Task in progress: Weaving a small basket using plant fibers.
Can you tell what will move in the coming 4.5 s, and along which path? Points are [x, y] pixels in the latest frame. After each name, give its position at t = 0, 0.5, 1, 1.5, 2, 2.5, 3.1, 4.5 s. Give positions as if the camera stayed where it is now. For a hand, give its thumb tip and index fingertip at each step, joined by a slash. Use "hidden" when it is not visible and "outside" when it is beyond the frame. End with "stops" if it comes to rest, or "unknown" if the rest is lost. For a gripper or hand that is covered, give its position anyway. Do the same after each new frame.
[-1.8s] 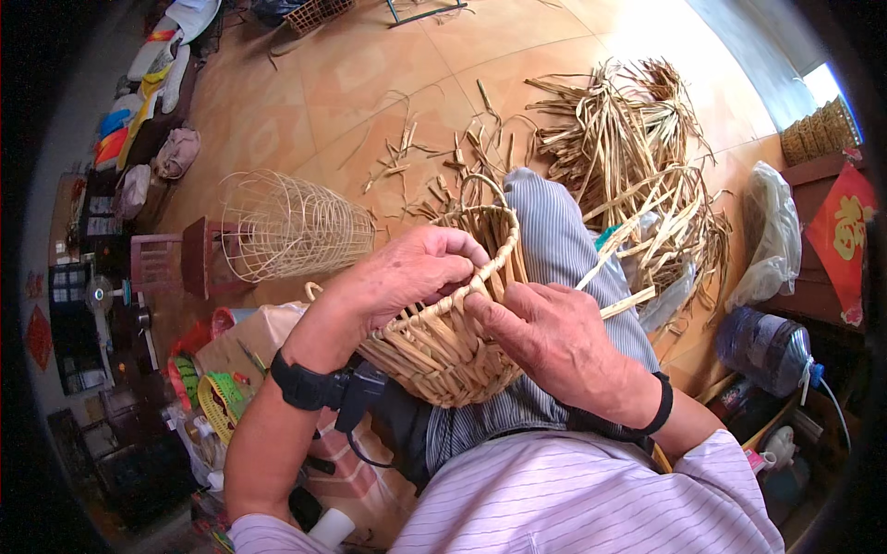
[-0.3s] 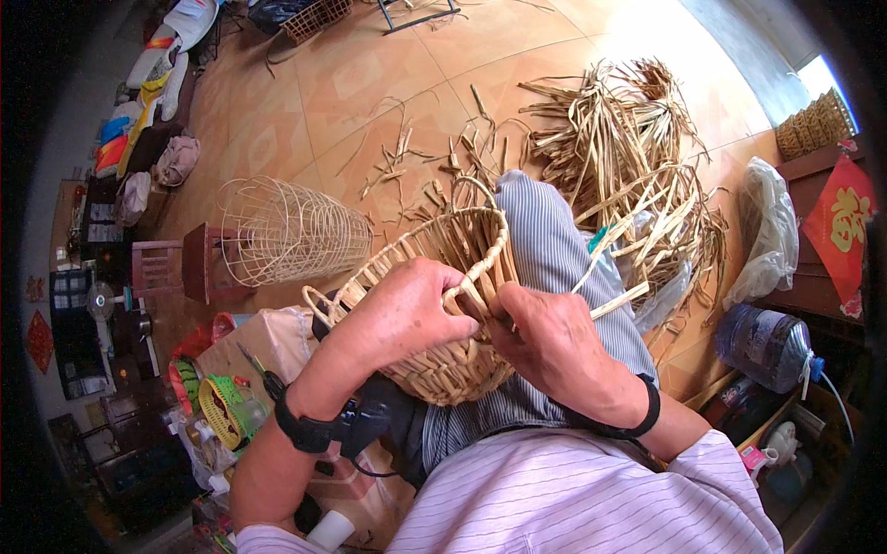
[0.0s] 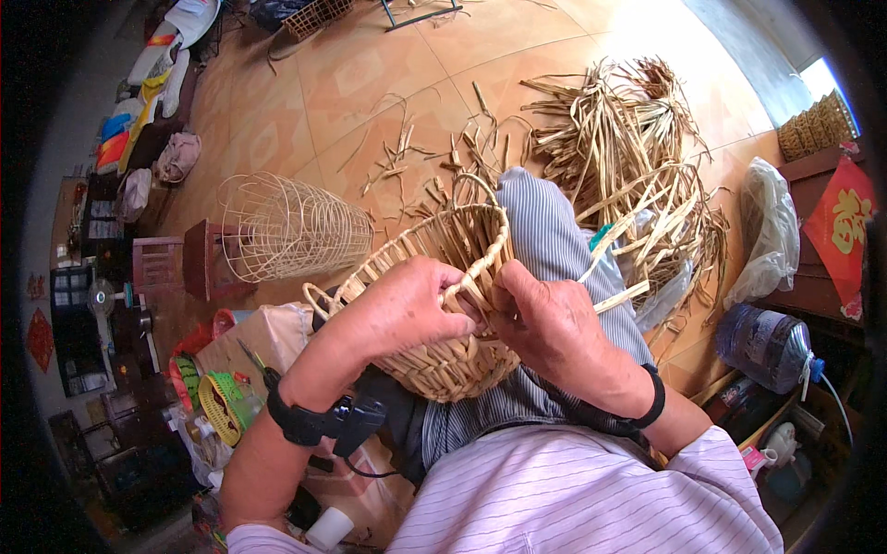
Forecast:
left hand: [467, 330]/[473, 309] [461, 345]/[469, 323] [464, 347]/[471, 326] [469, 346]/[483, 300] [466, 340]/[479, 312] [484, 371]/[483, 345] [486, 386]/[482, 375] [445, 323]/[454, 288]
right hand: [506, 320]/[510, 291] [506, 323]/[495, 296] [510, 346]/[498, 324] [508, 342]/[501, 323] [525, 364]/[520, 347] [537, 366]/[536, 353] [530, 383]/[526, 371] [495, 331]/[485, 304]

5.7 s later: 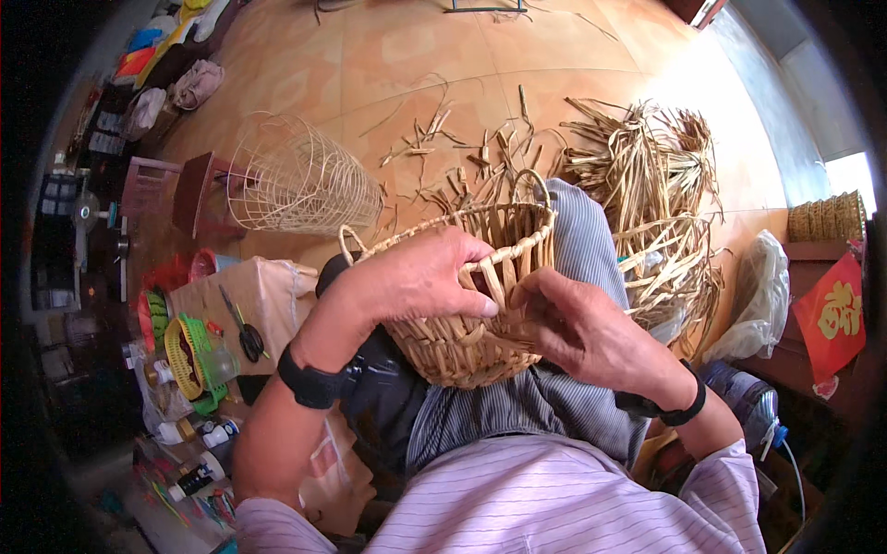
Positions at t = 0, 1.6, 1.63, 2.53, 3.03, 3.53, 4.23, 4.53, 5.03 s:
long flat plant fiber strand: hidden hidden hidden hidden hidden hidden [654, 278] [670, 268] [591, 372]
left hand: [489, 312]/[492, 296] [487, 309]/[490, 300] [487, 309]/[490, 300] [471, 308]/[481, 290] [474, 300]/[474, 249] [448, 304]/[441, 285] [435, 308]/[434, 281] [441, 305]/[443, 278] [461, 304]/[449, 271]
right hand: [531, 328]/[525, 312] [530, 346]/[537, 336] [531, 345]/[537, 335] [523, 333]/[532, 325] [526, 323]/[531, 315] [679, 247]/[676, 252] [637, 297]/[640, 292] [663, 272]/[662, 269] [609, 370]/[603, 360]

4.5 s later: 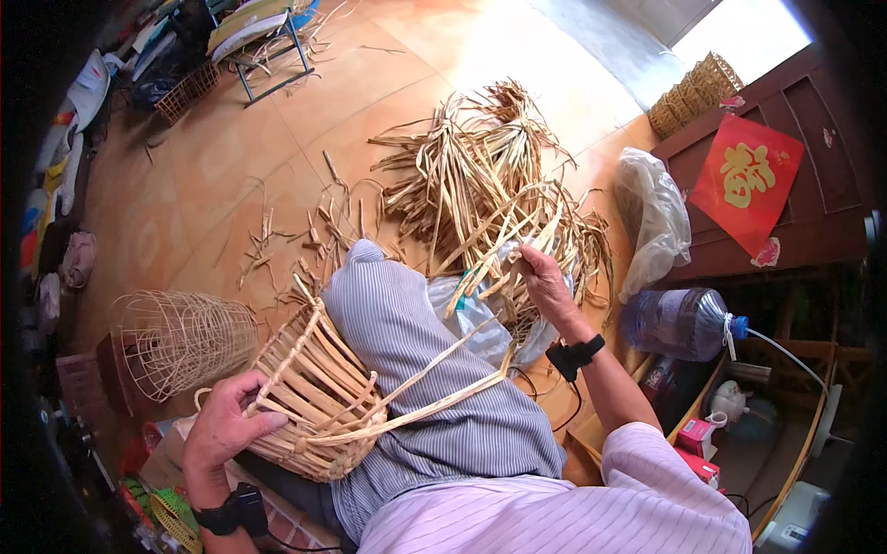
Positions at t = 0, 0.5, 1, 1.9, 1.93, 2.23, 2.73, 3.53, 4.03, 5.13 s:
small woven basket with handles: [313, 395] [312, 400] [312, 400] [312, 400] [312, 400] [312, 400] [312, 400] [307, 400] [303, 407] [299, 408]
long flat plant fiber strand: [516, 258] [423, 431] [402, 486] [416, 511] [414, 511] [399, 514] [401, 476] [437, 397] stops
left hand: [284, 424]/[281, 397] [254, 440]/[250, 411] [370, 515]/[368, 498] [392, 533]/[374, 534] [388, 536]/[368, 537] [353, 552]/[331, 553] [389, 505]/[364, 513] [300, 412]/[285, 384] [311, 410]/[304, 386] [312, 405]/[313, 396]
right hand: [510, 265]/[508, 263] [444, 421]/[427, 418] [443, 473]/[451, 458] [480, 483]/[467, 480] [482, 480]/[469, 479] [492, 456]/[491, 447] [438, 468]/[396, 438] [346, 415]/[340, 401] [333, 419]/[331, 395] [341, 416]/[332, 406]

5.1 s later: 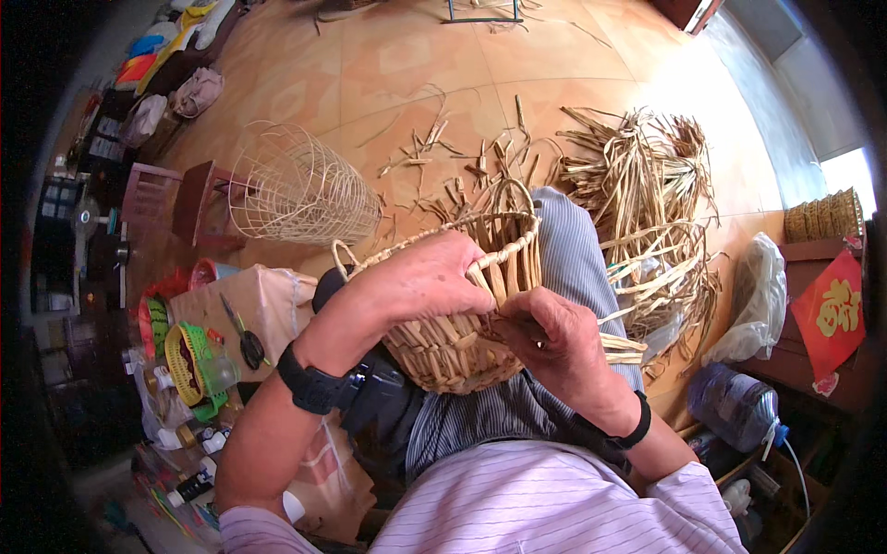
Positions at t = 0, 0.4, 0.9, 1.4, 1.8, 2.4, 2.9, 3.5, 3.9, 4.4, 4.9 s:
long flat plant fiber strand: [617, 345] [612, 340] [625, 344] [491, 373] [412, 389] [353, 423] [332, 439] [368, 424] [358, 442] [375, 440] [375, 434]
black-handled scissors: [244, 337] [244, 337] [244, 337] [244, 337] [244, 337] [243, 330] [229, 326] [319, 315] [358, 350] [337, 374] [348, 367]
left hand: [483, 306]/[476, 299] [486, 307]/[475, 304] [491, 302]/[492, 289] [480, 365]/[467, 360] [351, 375]/[366, 365] [265, 332]/[248, 341] [244, 329]/[247, 336] [360, 392]/[357, 349] [307, 349]/[331, 355] [318, 343]/[333, 347] [336, 340]/[355, 347]
right hand: [506, 329]/[511, 315] [501, 335]/[506, 321] [523, 321]/[520, 306] [493, 378]/[502, 365] [470, 413]/[480, 407] [470, 431]/[472, 422] [455, 435]/[448, 420] [368, 390]/[346, 322] [404, 407]/[377, 355] [380, 450]/[373, 348] [387, 427]/[383, 357]

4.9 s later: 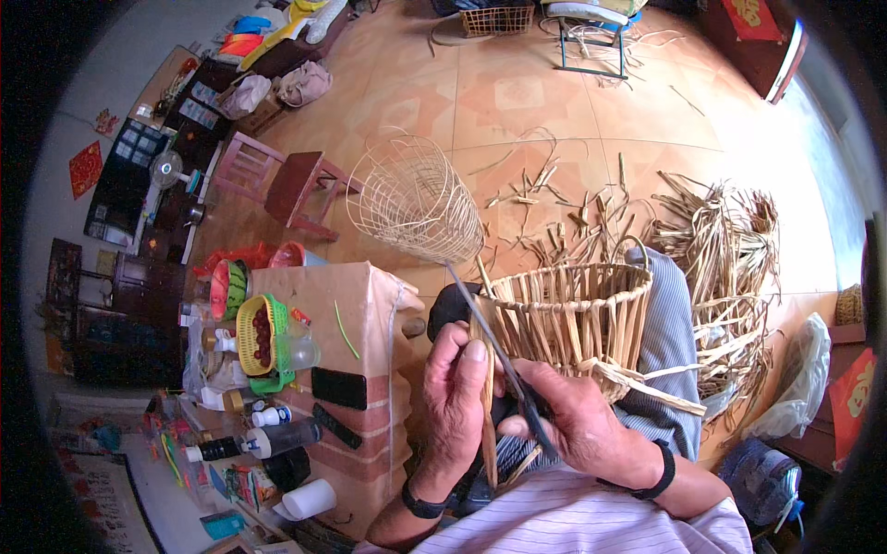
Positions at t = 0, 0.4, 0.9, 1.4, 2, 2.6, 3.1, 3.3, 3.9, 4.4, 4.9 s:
long flat plant fiber strand: [489, 436] [494, 431] [484, 425] [760, 382] [642, 367] [692, 390] [694, 374] [689, 375] [685, 390] [690, 385] [686, 378]
black-handled scissors: [507, 367] [505, 309] [422, 336] [330, 336] [318, 336] [324, 323] [413, 331] stops
left hand: [476, 346]/[488, 356] [490, 358]/[510, 351] [499, 355]/[514, 340] [357, 327]/[353, 314] [318, 333]/[318, 325] [342, 315]/[335, 300] [576, 342]/[581, 306] [577, 356]/[585, 332] [579, 346]/[579, 329] [575, 347]/[573, 328] [568, 361]/[570, 344]
right hand: [502, 431]/[507, 370] [537, 361]/[533, 318] [485, 402]/[489, 360] [773, 285]/[765, 267] [636, 366]/[641, 360] [611, 372]/[625, 366] [601, 364]/[615, 356] [600, 361]/[613, 355] stops

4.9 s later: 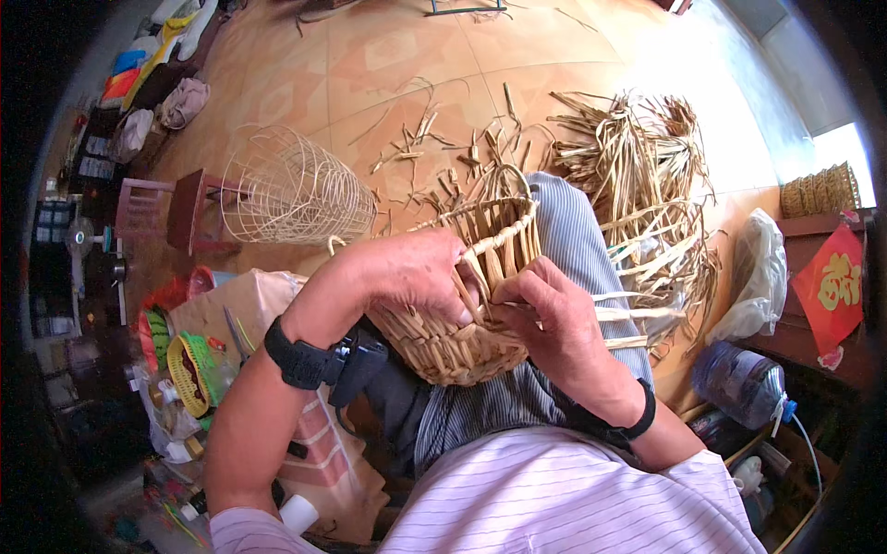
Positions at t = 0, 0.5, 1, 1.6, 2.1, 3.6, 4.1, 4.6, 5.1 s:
long flat plant fiber strand: [614, 314] [613, 301] [612, 300] [620, 288] [621, 287] [651, 342] [643, 329] [634, 325] [634, 308]
right hand: [505, 314]/[509, 300] [506, 311]/[508, 298] [507, 311]/[508, 297] [508, 313]/[509, 297] [510, 315]/[513, 297] [514, 318]/[523, 305] [513, 306]/[526, 296] [521, 328]/[528, 314] [518, 305]/[521, 297]

